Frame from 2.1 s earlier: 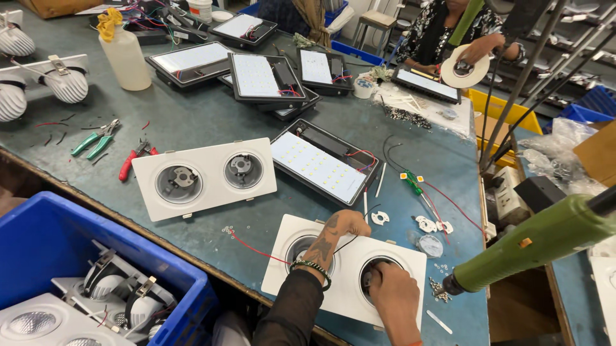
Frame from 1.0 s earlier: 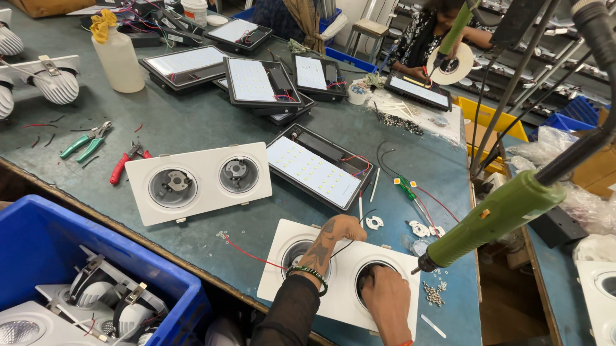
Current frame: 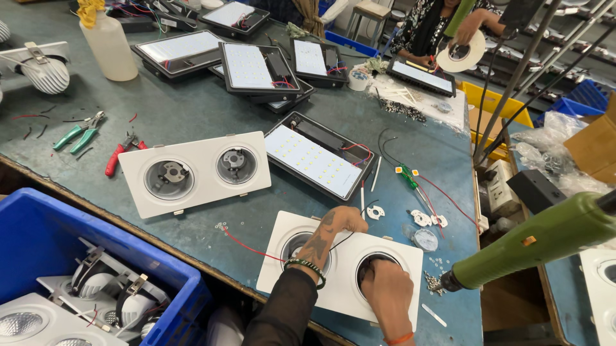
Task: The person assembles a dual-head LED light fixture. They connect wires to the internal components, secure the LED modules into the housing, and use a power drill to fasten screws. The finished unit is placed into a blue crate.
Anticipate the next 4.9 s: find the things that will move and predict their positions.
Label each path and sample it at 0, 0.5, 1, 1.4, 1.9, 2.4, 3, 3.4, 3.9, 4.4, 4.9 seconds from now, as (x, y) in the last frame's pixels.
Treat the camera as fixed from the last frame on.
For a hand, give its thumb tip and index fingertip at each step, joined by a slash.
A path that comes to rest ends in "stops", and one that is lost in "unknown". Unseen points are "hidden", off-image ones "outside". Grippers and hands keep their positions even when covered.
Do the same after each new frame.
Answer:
right hand: (370, 270)/(373, 273) (381, 270)/(381, 268) (384, 270)/(385, 269) (366, 273)/(371, 275) (365, 276)/(364, 274) (372, 279)/(366, 277) (371, 280)/(368, 275) (374, 278)/(368, 274) (363, 284)/(361, 281) stops

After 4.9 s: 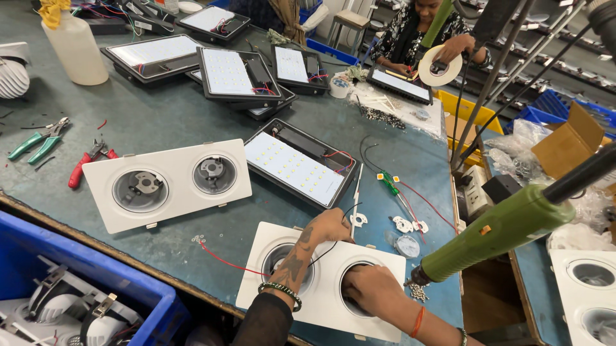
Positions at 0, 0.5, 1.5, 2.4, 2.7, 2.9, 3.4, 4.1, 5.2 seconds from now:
right hand: (349, 293)/(346, 288) (350, 293)/(353, 290) (353, 285)/(349, 284) (356, 277)/(363, 278) (374, 242)/(376, 242) (370, 199)/(368, 192) (358, 191)/(358, 193) (359, 211)/(368, 192) (349, 291)/(348, 229)

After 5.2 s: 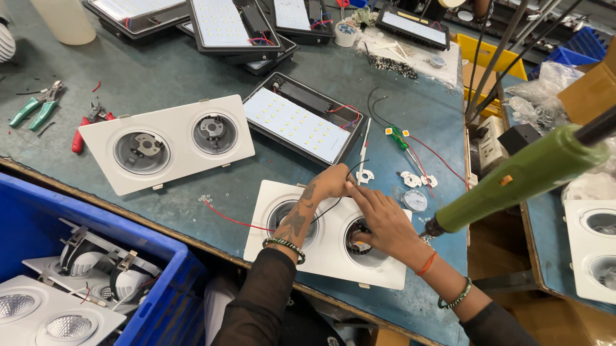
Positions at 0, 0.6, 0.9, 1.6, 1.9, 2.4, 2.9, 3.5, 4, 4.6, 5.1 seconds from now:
white wire sleeve tube: (361, 165) (361, 165) (361, 165) (361, 165) (368, 169) (361, 164) (362, 164) (361, 166) (361, 164) (348, 176) (354, 173)
left hand: (353, 192)/(349, 187) (354, 190)/(345, 186) (357, 193)/(344, 186) (354, 195)/(349, 192) (354, 194)/(355, 193) (364, 144)/(360, 142) (364, 143)/(362, 142) (362, 142)/(358, 144) (362, 142)/(359, 143) (339, 155)/(332, 150) (341, 160)/(334, 152)
right hand: (353, 243)/(350, 182) (355, 237)/(354, 177) (362, 225)/(351, 175) (370, 214)/(372, 192) (364, 174)/(362, 168) (353, 171)/(357, 177) (355, 178)/(360, 187) (354, 188)/(367, 195) (360, 185)/(366, 181) (367, 226)/(368, 225) (355, 211)/(358, 212)

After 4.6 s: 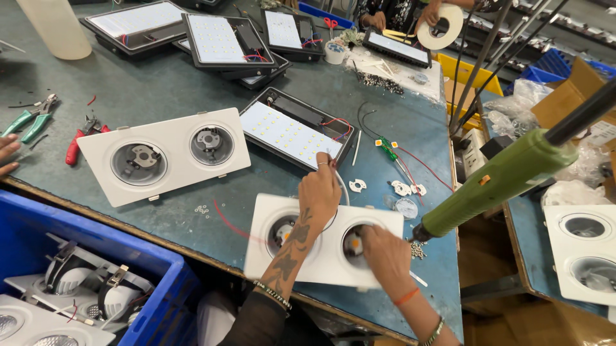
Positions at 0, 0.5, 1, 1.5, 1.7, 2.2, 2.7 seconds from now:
white dual-head light fixture: (324, 240) (321, 239) (321, 231) (320, 232) (321, 231) (322, 227) (323, 226)
white wire sleeve tube: (344, 186) (350, 183) (350, 179) (348, 180) (346, 178) (344, 171) (345, 170)
left hand: (334, 166)/(328, 162) (336, 171)/(329, 163) (336, 163)/(328, 158) (332, 165)/(324, 155) (332, 165)/(323, 156) (327, 150)/(320, 150) (329, 149)/(321, 150)
right hand: (362, 235)/(363, 234) (350, 221)/(352, 222) (351, 217)/(353, 217) (353, 218)/(352, 220) (352, 215)/(352, 214) (351, 213)/(352, 213) (352, 209)/(353, 208)

